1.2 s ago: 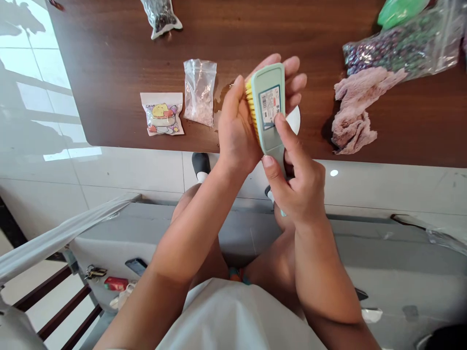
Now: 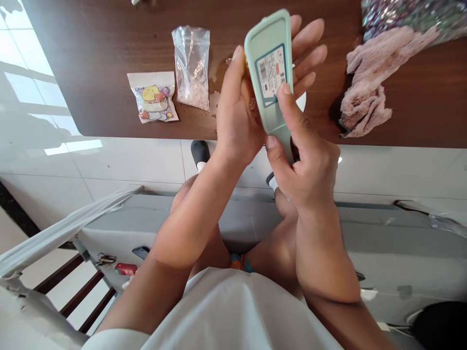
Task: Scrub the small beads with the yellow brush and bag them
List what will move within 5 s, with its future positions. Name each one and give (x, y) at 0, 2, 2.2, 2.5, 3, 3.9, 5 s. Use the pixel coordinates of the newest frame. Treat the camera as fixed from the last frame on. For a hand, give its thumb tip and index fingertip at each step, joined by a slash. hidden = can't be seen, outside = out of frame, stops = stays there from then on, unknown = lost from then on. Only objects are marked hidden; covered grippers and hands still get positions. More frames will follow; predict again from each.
mint brush with yellow bristles: (277, 112) (268, 109) (291, 94) (283, 99) (269, 119) (299, 114) (266, 128)
left hand: (223, 68)/(308, 17) (230, 54)/(270, 32) unknown
right hand: (275, 143)/(275, 92) (263, 140)/(269, 83) (281, 139)/(306, 64) (270, 139)/(291, 71) (265, 143)/(263, 97) (301, 140)/(299, 82) (262, 147)/(261, 101)

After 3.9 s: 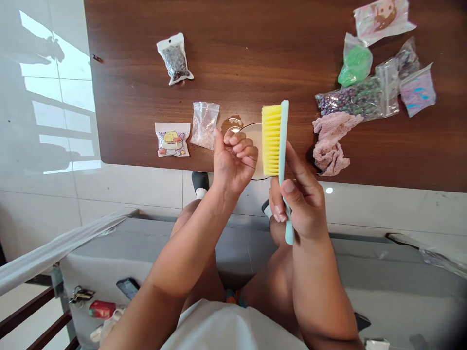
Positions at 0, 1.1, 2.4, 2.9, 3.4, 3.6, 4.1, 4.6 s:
mint brush with yellow bristles: (279, 165) (258, 171) (277, 164) (257, 171) (259, 169) (255, 171) (283, 163) (254, 172)
left hand: (220, 127)/(232, 135) (229, 123)/(256, 105) (233, 127)/(232, 134) (229, 124)/(237, 124) (235, 125)/(250, 112) (236, 126)/(252, 118) (235, 128)/(239, 109) (228, 121)/(256, 110)
right hand: (281, 183)/(278, 145) (256, 184)/(254, 153) (278, 184)/(284, 145) (254, 188)/(254, 156) (255, 184)/(255, 153) (254, 185)/(251, 155) (281, 179)/(285, 143) (255, 184)/(253, 155)

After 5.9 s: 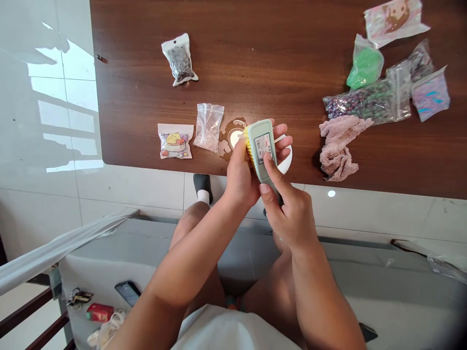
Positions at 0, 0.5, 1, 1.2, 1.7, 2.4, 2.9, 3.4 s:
mint brush with yellow bristles: (268, 173) (267, 172) (263, 173) (262, 175) (261, 181) (260, 187) (343, 142) (306, 154)
left hand: (247, 129)/(263, 121) (238, 125)/(261, 110) (235, 127)/(265, 120) (237, 128)/(263, 123) (248, 130)/(263, 132) (240, 126)/(254, 136) (236, 128)/(244, 132) (236, 128)/(242, 132)
right hand: (263, 188)/(262, 157) (263, 187)/(261, 157) (262, 190)/(259, 160) (262, 190)/(257, 161) (261, 193)/(261, 160) (264, 200)/(259, 166) (318, 160)/(354, 165) (306, 159)/(301, 163)

